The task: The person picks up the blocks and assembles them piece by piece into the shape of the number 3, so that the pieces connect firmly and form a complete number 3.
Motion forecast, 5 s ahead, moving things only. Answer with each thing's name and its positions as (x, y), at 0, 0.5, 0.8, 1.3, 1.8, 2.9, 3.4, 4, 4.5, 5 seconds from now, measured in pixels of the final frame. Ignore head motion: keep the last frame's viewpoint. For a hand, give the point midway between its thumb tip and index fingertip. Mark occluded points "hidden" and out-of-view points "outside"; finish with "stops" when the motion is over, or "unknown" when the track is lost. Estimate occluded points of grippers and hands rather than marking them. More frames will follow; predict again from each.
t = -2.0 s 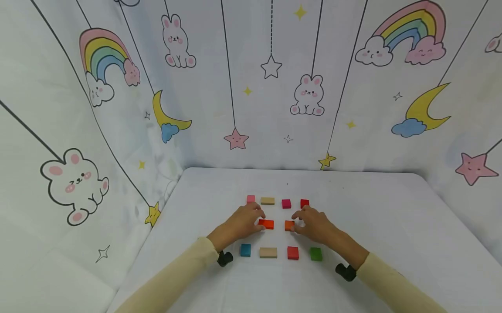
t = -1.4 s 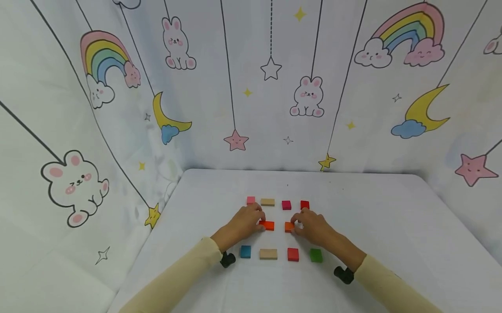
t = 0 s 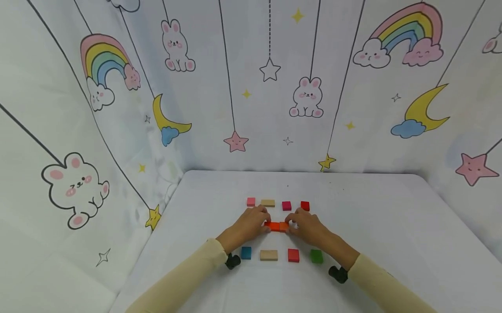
dark red square block: (305, 206) (305, 206) (305, 206) (305, 206) (305, 205) (298, 217) (291, 218) stops
right hand: (288, 231) (286, 231) (287, 229) (306, 209) (311, 207) (303, 218) (297, 220) (293, 221) stops

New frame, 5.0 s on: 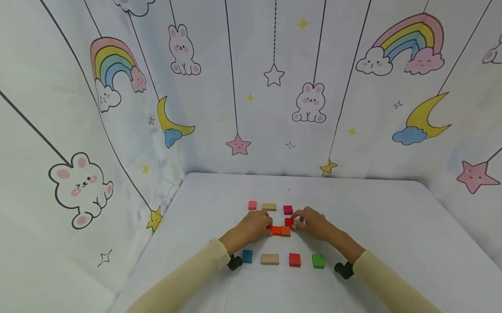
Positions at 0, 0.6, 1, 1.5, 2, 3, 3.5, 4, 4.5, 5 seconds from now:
right hand: (294, 226) (296, 214) (294, 209) (291, 211) (292, 210) (293, 213) (293, 214) (294, 212) (287, 206) (274, 206)

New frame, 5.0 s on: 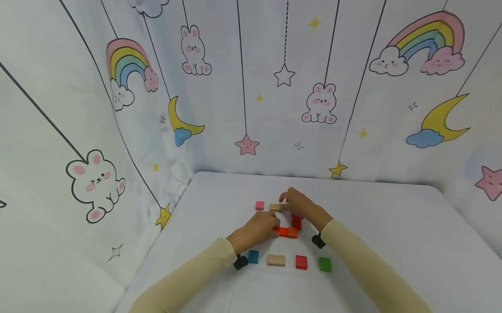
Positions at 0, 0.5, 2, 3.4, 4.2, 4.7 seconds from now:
right hand: (281, 207) (280, 209) (287, 212) (262, 206) (265, 207) (268, 209)

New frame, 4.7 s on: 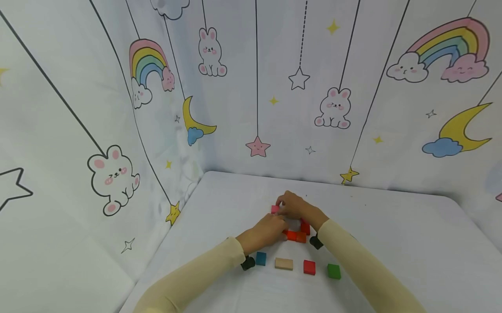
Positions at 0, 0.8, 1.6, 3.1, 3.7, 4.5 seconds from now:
right hand: (278, 211) (282, 213) (285, 215) (287, 215) (321, 240) (341, 276)

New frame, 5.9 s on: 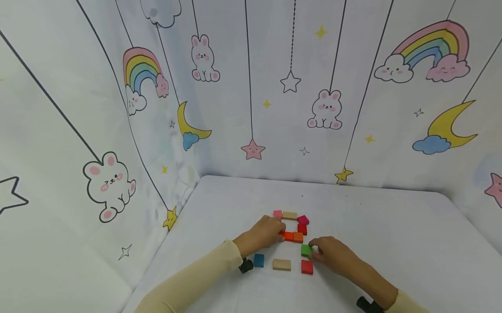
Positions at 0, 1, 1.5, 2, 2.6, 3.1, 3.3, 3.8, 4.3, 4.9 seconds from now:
right hand: (311, 257) (308, 253) (308, 253) (308, 252) (308, 251) (310, 250) (310, 257) (312, 270) (311, 270) (308, 267)

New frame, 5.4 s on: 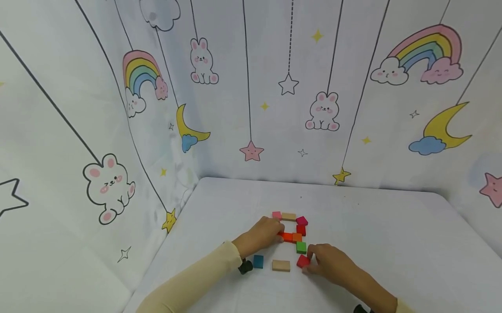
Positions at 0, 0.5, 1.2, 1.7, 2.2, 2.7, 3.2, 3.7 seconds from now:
right hand: (308, 269) (308, 267) (308, 262) (292, 265) (288, 271) (291, 271) stops

